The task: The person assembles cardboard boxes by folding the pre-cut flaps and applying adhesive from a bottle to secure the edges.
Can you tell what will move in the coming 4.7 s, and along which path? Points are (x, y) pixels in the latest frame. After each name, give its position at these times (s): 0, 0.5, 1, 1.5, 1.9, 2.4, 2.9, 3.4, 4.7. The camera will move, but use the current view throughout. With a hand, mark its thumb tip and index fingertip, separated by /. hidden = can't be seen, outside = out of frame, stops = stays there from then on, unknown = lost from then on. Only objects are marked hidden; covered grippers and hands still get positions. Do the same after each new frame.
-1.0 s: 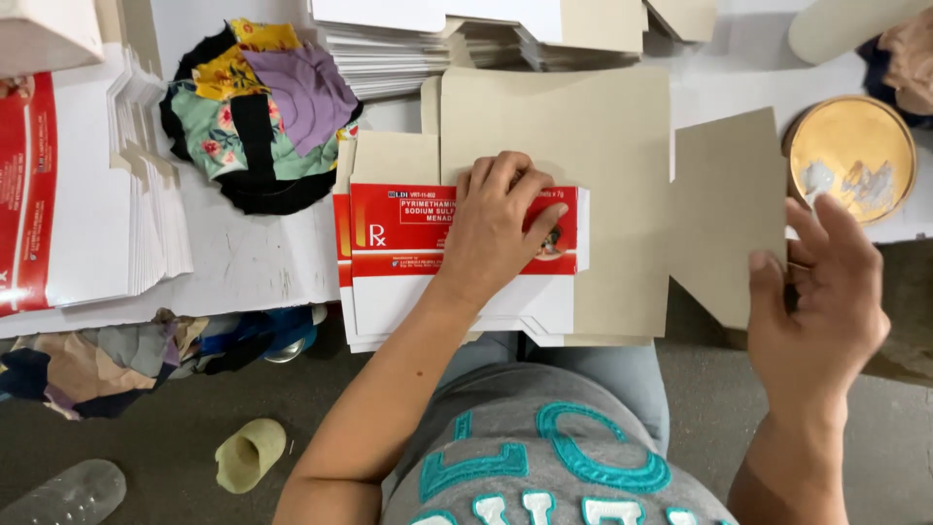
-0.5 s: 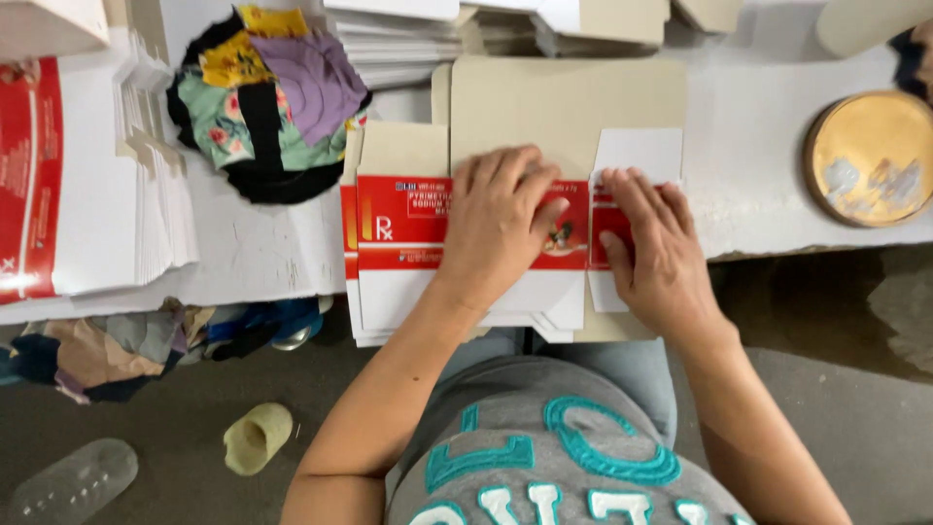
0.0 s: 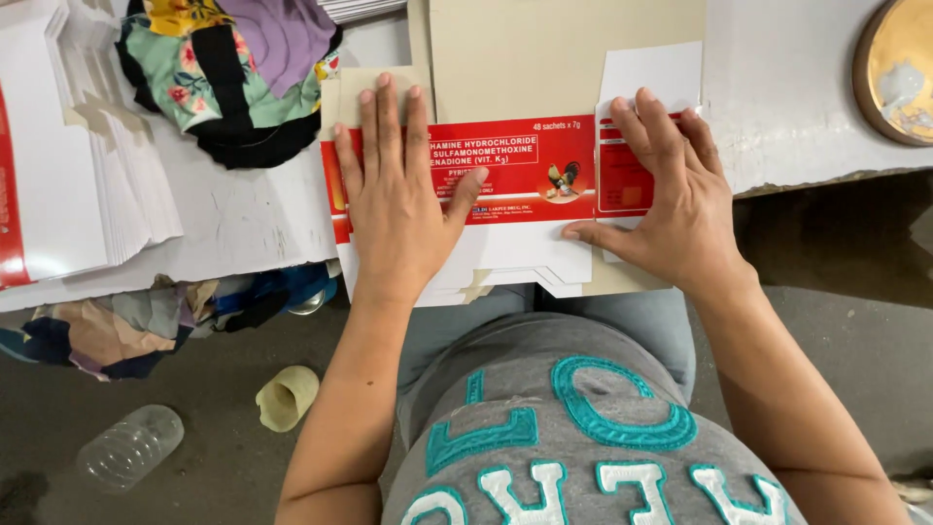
red and white printed cardboard box blank: (519, 163) (520, 165) (522, 163) (523, 160) (524, 161) (517, 157) (517, 155) (598, 168) (581, 135)
multicolored patchwork cloth pad: (230, 61) (230, 61) (230, 61) (230, 61) (230, 61) (230, 61) (230, 61) (230, 61) (544, 241)
left hand: (487, 171)/(411, 92) (489, 170)/(409, 92) (489, 168)/(411, 89) (491, 167)/(410, 88) (491, 164)/(400, 86) (401, 174)/(341, 103) (410, 173)/(355, 96) (388, 118)/(365, 58) (639, 265)/(640, 222)
right hand: (568, 243)/(638, 103) (570, 243)/(636, 109) (568, 245)/(637, 105) (571, 244)/(634, 103) (567, 254)/(649, 96) (569, 249)/(644, 96) (638, 170)/(667, 74) (688, 192)/(751, 91) (675, 178)/(727, 85)

